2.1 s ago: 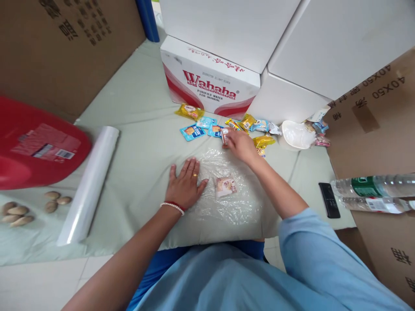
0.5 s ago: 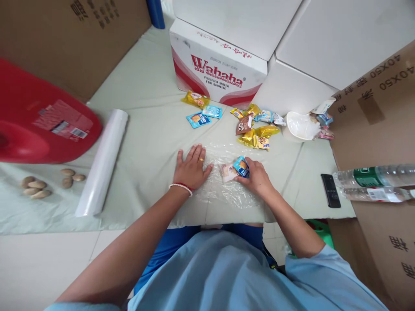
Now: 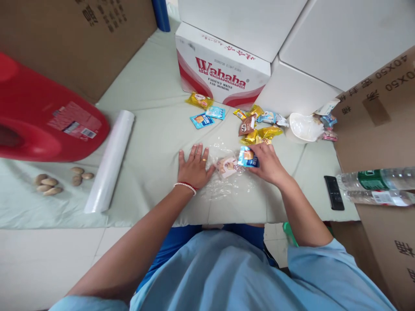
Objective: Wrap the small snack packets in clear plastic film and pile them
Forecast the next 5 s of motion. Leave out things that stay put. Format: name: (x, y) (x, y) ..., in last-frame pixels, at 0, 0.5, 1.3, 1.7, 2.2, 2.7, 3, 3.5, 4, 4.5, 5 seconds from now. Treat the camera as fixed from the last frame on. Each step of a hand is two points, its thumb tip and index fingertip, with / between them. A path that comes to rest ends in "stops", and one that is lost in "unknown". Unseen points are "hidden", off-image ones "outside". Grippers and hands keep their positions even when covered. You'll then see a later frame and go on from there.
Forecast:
blue cracker packet: (248, 157) (251, 217) (268, 159) (273, 160) (226, 171) (222, 174) (242, 169) (267, 197) (254, 224) (235, 173) (227, 175)
clear plastic film sheet: (228, 173) (232, 173) (239, 180) (235, 169) (228, 166) (224, 170) (226, 173) (230, 176) (234, 176) (228, 182) (228, 182)
left hand: (214, 164)/(208, 148) (212, 165)/(207, 149) (220, 150)/(219, 146) (209, 138)/(205, 133) (198, 176)/(199, 180) (209, 180)/(216, 164) (208, 191)/(213, 163) (205, 183)/(211, 176) (212, 170)/(211, 176) (204, 195)/(213, 165) (203, 201)/(212, 169)
right hand: (248, 168)/(247, 149) (252, 235)/(246, 210) (260, 162)/(266, 160) (266, 162)/(274, 157) (232, 174)/(221, 162) (229, 177)/(218, 165) (245, 176)/(238, 160) (265, 206)/(256, 185) (259, 235)/(242, 211) (235, 183)/(232, 165) (230, 184)/(226, 167)

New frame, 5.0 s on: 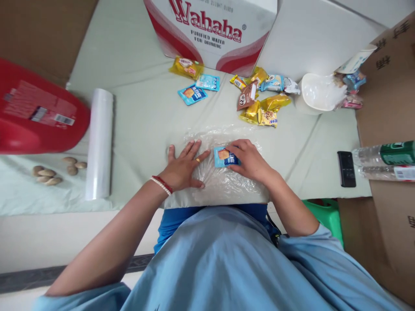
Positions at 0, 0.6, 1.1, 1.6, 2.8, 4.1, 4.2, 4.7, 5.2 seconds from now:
clear plastic film sheet: (226, 164) (226, 164) (226, 164) (225, 167) (224, 149) (222, 160) (221, 160) (222, 157) (229, 156)
left hand: (203, 183)/(210, 151) (202, 184)/(207, 150) (200, 185)/(205, 153) (199, 204)/(204, 182) (225, 162)/(233, 157) (186, 162)/(187, 164) (180, 170)/(184, 166) (214, 165)/(217, 151) (223, 159)/(226, 149)
right hand: (229, 166)/(224, 149) (229, 167)/(222, 151) (232, 173)/(226, 152) (255, 190)/(249, 189) (226, 137)/(225, 128) (228, 172)/(218, 164) (228, 172)/(218, 164) (229, 173)/(225, 150) (229, 167)/(229, 145)

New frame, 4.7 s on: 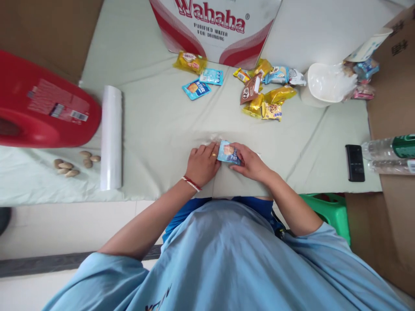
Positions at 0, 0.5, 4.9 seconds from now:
blue cracker packet: (230, 153) (233, 150) (363, 60)
left hand: (218, 159)/(220, 145) (226, 152)/(229, 143) (239, 126)/(241, 130)

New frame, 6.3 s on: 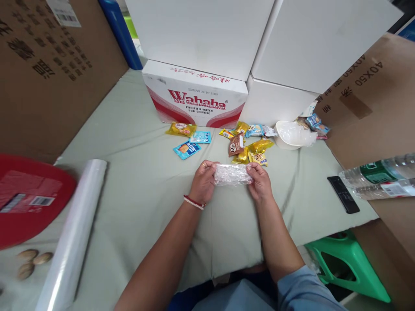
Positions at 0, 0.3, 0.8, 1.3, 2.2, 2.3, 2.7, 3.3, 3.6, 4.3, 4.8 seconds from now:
clear plastic film sheet: (232, 175) (233, 168) (228, 167) (232, 173) (233, 178) (234, 178) (231, 182) (227, 188) (229, 177) (233, 192) (245, 198)
left hand: (219, 164)/(215, 168) (228, 169)/(225, 170) (228, 168)/(224, 170) (226, 168)/(221, 173) (227, 171)/(221, 171) (226, 170)/(220, 170) (227, 170)/(222, 172) (226, 166)/(223, 174) (210, 157)/(207, 163) (206, 159)/(205, 165) (208, 156)/(210, 164)
right hand: (247, 166)/(249, 166) (249, 164)/(250, 165) (232, 175)/(230, 175) (242, 168)/(242, 170) (249, 165)/(249, 162) (251, 165)/(250, 163) (249, 166)/(247, 162) (238, 174)/(233, 173) (254, 198)/(247, 197) (246, 181)/(247, 173) (257, 188)/(255, 187)

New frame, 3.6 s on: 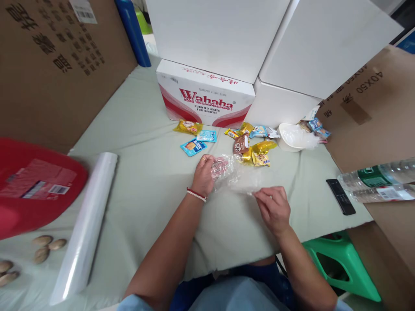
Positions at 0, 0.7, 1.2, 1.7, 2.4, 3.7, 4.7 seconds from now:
clear plastic film sheet: (235, 175) (236, 190) (247, 195) (237, 191) (238, 188) (243, 200) (240, 207)
left hand: (217, 156)/(213, 161) (213, 157)/(212, 163) (216, 154)/(216, 162) (234, 175)/(227, 170) (233, 171)/(228, 174) (215, 165)/(208, 160) (237, 203)/(239, 186)
right hand: (258, 196)/(252, 195) (250, 180)/(251, 173) (259, 188)/(258, 186) (239, 171)/(237, 166) (239, 168)/(237, 169) (226, 245)/(221, 244) (244, 206)/(240, 194)

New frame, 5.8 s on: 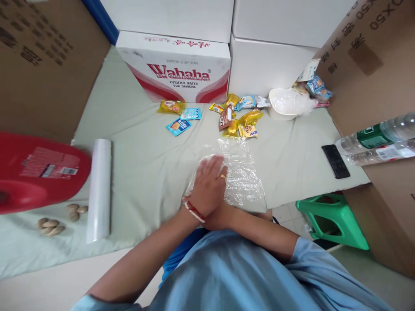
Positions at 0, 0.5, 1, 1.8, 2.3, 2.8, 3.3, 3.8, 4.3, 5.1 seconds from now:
brown snack packet: (226, 118) (226, 118) (225, 112) (214, 132) (208, 127) stops
white chocolate pie packet: (263, 102) (263, 102) (263, 102) (263, 102) (263, 100) (264, 97) (219, 171) (219, 171) (223, 174) (219, 174)
left hand: (221, 177)/(227, 167) (207, 167)/(204, 152) (211, 169)/(203, 152) (210, 168)/(203, 152) (210, 168)/(203, 153) (212, 169)/(204, 152) (208, 167)/(203, 152) unknown
right hand: (192, 216)/(184, 204) (214, 193)/(208, 192) (223, 112)/(226, 104) (219, 118)/(214, 118) (256, 111)/(257, 99) (267, 89)/(263, 94) (219, 166)/(217, 160) (220, 181)/(213, 165) (197, 239)/(187, 220) (225, 181)/(217, 166)

